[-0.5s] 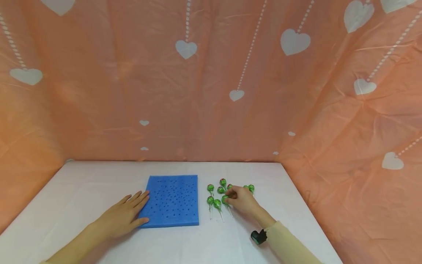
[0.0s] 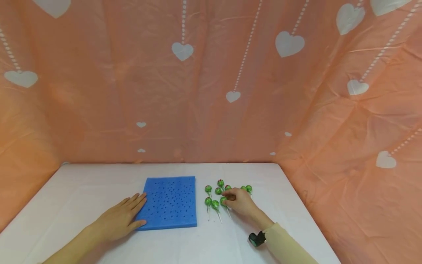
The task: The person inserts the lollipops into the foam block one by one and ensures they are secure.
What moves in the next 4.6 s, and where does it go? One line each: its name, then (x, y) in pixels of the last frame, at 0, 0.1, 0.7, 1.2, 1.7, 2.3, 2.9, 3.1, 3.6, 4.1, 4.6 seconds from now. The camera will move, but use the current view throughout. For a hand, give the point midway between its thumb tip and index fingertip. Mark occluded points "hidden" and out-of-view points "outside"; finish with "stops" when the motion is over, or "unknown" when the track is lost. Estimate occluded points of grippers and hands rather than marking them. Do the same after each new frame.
green wrapped lollipop: (224, 202) (224, 202) (221, 199) (208, 192) (195, 186) (176, 183) (162, 183) (158, 183) (154, 184) (153, 185) (152, 186)
right hand: (220, 199) (220, 200) (217, 193) (205, 190) (192, 184) (173, 183) (159, 182) (155, 182) (152, 183) (150, 184) (149, 186)

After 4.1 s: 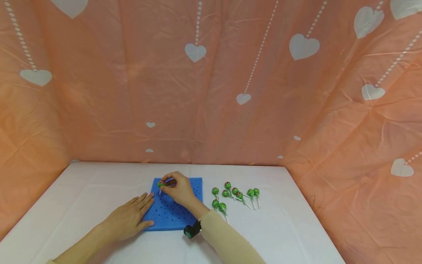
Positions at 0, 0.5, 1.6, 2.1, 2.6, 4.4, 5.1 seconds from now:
right hand: (158, 185) (157, 186) (160, 185) (177, 186) (202, 187) (219, 205) (219, 199)

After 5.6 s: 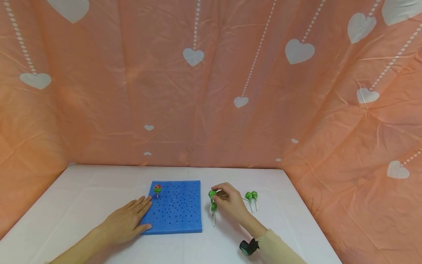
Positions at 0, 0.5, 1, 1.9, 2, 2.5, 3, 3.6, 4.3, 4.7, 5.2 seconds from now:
green wrapped lollipop: (212, 196) (203, 190) (195, 188) (178, 186) (176, 185) (170, 185) (166, 186) (166, 187) stops
right hand: (209, 194) (201, 188) (192, 186) (174, 185) (172, 185) (166, 184) (163, 185) stops

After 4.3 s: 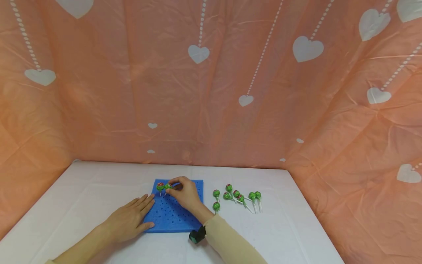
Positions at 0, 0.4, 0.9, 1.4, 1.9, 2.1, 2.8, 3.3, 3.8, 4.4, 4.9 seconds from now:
green wrapped lollipop: (216, 208) (216, 208) (216, 208) (216, 208) (216, 208) (216, 208) (216, 208) (216, 208) (216, 208) (216, 202) (211, 193)
right hand: (165, 187) (164, 186) (166, 186) (182, 184) (204, 186) (211, 189) (214, 203) (213, 206) (213, 206) (214, 199) (208, 192)

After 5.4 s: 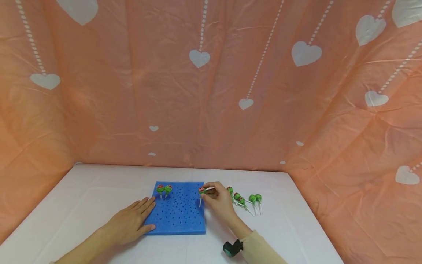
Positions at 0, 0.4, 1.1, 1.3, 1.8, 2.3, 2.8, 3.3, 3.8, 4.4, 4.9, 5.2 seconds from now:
green wrapped lollipop: (202, 192) (194, 191) (183, 187) (181, 186) (177, 187) (176, 187) (175, 188) stops
right hand: (199, 192) (191, 190) (180, 186) (178, 186) (174, 187) (173, 187) (172, 188) (171, 190) (170, 190) (173, 190) (186, 187) (196, 185)

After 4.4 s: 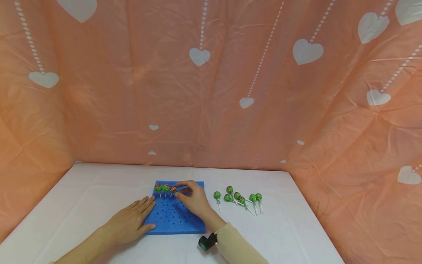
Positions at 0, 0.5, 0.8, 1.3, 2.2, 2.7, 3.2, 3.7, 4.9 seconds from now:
green wrapped lollipop: (217, 197) (217, 197) hidden hidden (217, 195) (216, 195) (214, 192) (209, 186) (190, 184)
right hand: (173, 190) (186, 187) (196, 184) (208, 186) (213, 194) (213, 194) (210, 192) (206, 184) (186, 184)

